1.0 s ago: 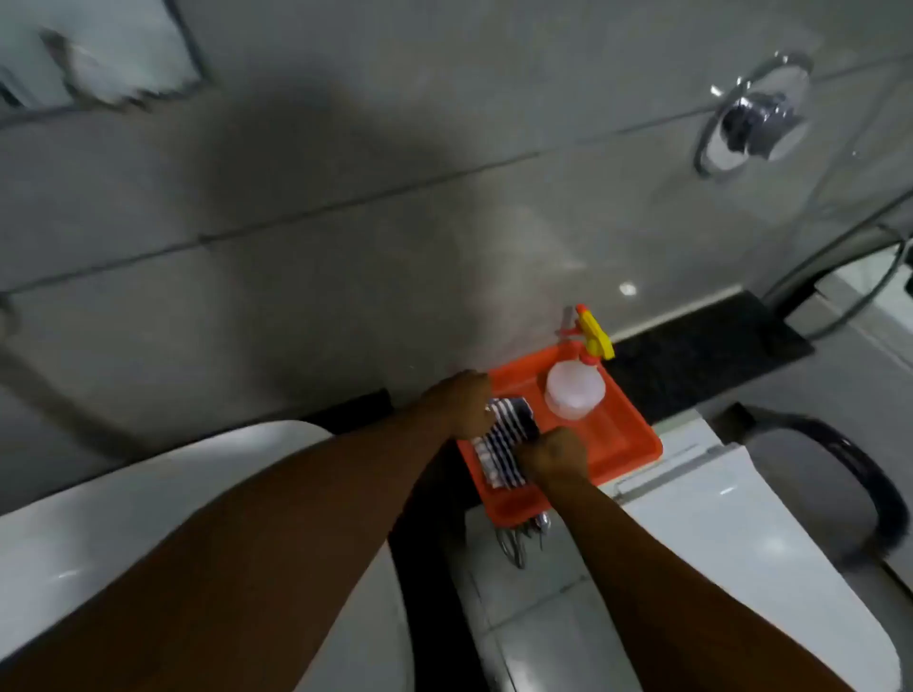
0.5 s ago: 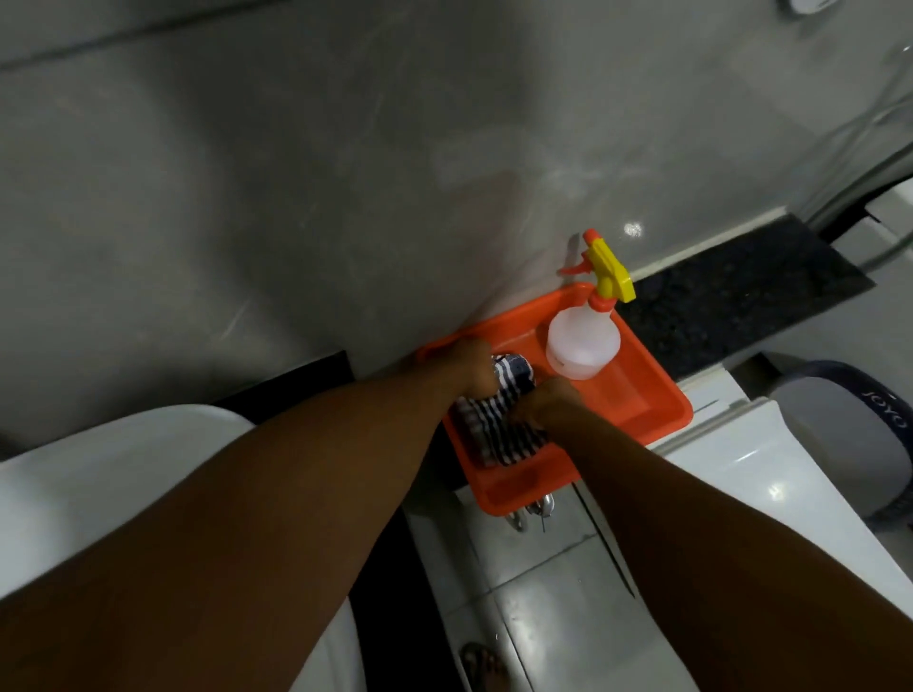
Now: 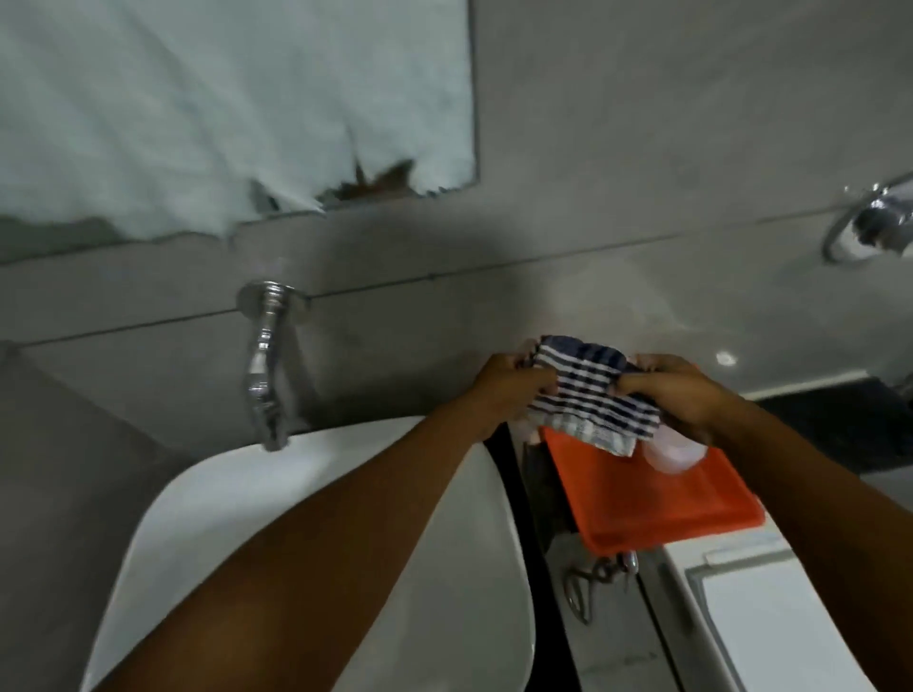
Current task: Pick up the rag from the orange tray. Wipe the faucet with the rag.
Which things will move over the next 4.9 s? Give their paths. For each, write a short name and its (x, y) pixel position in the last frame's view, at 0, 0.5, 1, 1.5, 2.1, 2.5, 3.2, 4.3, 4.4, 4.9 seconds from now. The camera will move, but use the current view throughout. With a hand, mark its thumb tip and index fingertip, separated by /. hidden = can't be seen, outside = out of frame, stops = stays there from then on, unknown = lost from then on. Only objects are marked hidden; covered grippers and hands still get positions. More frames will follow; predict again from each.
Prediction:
navy and white checked rag: (588, 394) (251, 309) (312, 323) (293, 314) (286, 397) (288, 438) (290, 341) (285, 386) (291, 411) (288, 520)
left hand: (556, 387)/(556, 380) (193, 304)/(192, 317) (282, 287)/(272, 312) (308, 341)/(299, 371) (309, 406)/(263, 378) (256, 419)/(286, 389) (310, 368)/(258, 310) (267, 328)/(301, 339) (259, 361)/(303, 369) (237, 434)/(308, 438)
right hand: (615, 399)/(601, 387) (276, 298)/(311, 281) (335, 262)/(338, 245) (367, 295)/(356, 230) (364, 294)/(352, 230) (365, 295)/(356, 231) (365, 296)/(353, 231) (369, 298)/(360, 234) (370, 300)/(358, 234) (268, 486)/(300, 490)

